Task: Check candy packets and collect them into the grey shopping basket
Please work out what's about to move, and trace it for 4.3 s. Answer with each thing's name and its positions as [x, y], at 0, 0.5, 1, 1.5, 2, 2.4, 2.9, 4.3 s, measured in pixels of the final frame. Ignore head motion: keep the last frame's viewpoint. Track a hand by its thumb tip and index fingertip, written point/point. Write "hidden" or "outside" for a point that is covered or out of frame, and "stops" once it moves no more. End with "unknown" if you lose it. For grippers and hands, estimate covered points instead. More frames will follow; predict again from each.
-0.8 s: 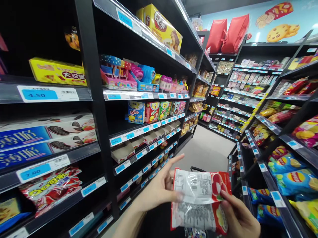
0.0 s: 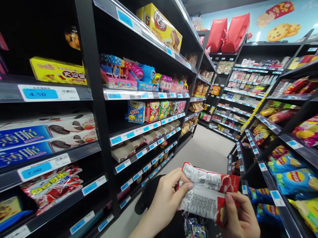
red and white QQ candy packet: [208, 194] [209, 195] [208, 190] [204, 191] [207, 214] [198, 177] [197, 186] [203, 185]
left hand: [191, 182]/[187, 191] [182, 184]/[192, 174] [188, 173]/[176, 187] [187, 173]/[186, 182] [204, 235]/[206, 184] [188, 168]/[183, 168] [188, 198]/[192, 171] [194, 179]/[190, 185]
right hand: [227, 194]/[226, 197] [241, 206]/[223, 191] [227, 196]/[227, 206] [223, 192]/[221, 199] [199, 190]/[200, 188] [215, 194]/[219, 169] [215, 193]/[216, 192] [221, 189]/[219, 196]

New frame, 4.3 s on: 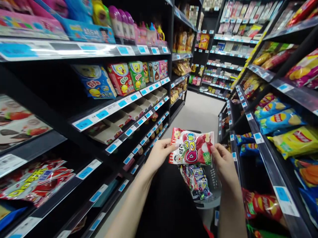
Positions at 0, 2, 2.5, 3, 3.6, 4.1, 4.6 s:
red and white QQ candy packet: hidden hidden hidden [147, 141] [183, 158] [184, 167] [183, 164]

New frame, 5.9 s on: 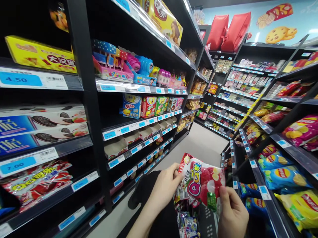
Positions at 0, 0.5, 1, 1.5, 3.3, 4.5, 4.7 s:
red and white QQ candy packet: [200, 183] [195, 180] [201, 190] [202, 190] [197, 207] [195, 184] [195, 185]
left hand: [187, 175]/[187, 172] [191, 178]/[196, 169] [192, 194]/[192, 164] [191, 182]/[188, 189] [205, 199]/[210, 187] [182, 185]/[185, 177] [183, 181]/[182, 186]
right hand: [219, 188]/[216, 196] [206, 190]/[207, 178] [216, 195]/[215, 193] [216, 191]/[215, 200] [209, 182]/[206, 185] [209, 194]/[214, 196] [212, 194]/[214, 204]

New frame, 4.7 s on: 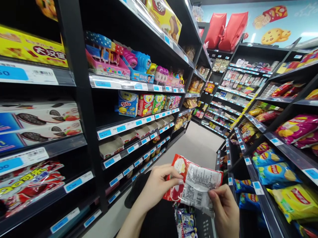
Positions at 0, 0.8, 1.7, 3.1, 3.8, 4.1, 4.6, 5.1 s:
red and white QQ candy packet: [194, 184] [199, 177] [194, 220] [175, 228] outside [178, 235] hidden hidden
red and white QQ candy packet: hidden hidden hidden hidden hidden hidden [178, 179] [186, 181]
left hand: [182, 180]/[181, 185] [175, 176]/[185, 166] [175, 173]/[174, 169] unknown
right hand: [211, 191]/[213, 202] [209, 190]/[212, 180] [201, 219]/[201, 227] [169, 231]/[171, 229] outside outside [195, 182]/[188, 171] [203, 199]/[205, 184]

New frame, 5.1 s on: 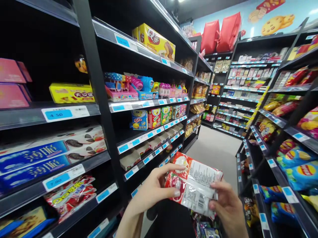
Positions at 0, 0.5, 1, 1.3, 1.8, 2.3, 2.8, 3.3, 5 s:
red and white QQ candy packet: [193, 184] [198, 183] [202, 188] [203, 189] [202, 187] [198, 187] [192, 187] [185, 157] [194, 202]
left hand: [180, 193]/[184, 172] [185, 182]/[185, 183] [191, 186]/[191, 190] [193, 183]/[190, 184] [192, 181]/[189, 186] [188, 173]/[181, 163] [180, 167]/[179, 156] [188, 173]/[184, 158] [182, 188]/[178, 188]
right hand: [210, 201]/[212, 186] [218, 196]/[222, 190] [221, 201]/[221, 202] [221, 212]/[221, 201] [227, 193]/[223, 197] [223, 191]/[228, 186] [210, 190]/[214, 174] [196, 181]/[203, 172] [207, 198]/[213, 194]

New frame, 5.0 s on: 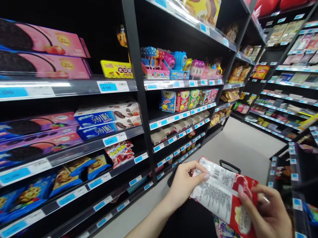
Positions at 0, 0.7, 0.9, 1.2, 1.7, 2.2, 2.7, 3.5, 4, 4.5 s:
red and white QQ candy packet: [224, 194] [234, 180] [231, 180] [230, 183] [231, 184] [225, 184] [209, 160] [212, 182] [216, 185] [216, 183]
left hand: [211, 177]/[206, 175] [212, 172]/[213, 178] [208, 168]/[200, 183] [209, 170]/[206, 183] [202, 163]/[231, 172] [203, 162]/[222, 164] [210, 176]/[204, 156] [205, 186]/[206, 167] [207, 181]/[205, 181] [211, 175]/[202, 169]
right hand: [240, 196]/[248, 194] [254, 187]/[252, 186] [247, 186]/[247, 192] [253, 190]/[250, 198] [252, 185]/[245, 180] [248, 185]/[252, 171] [231, 187]/[227, 168] [241, 198]/[240, 171] [243, 196]/[243, 197] [242, 187]/[241, 185]

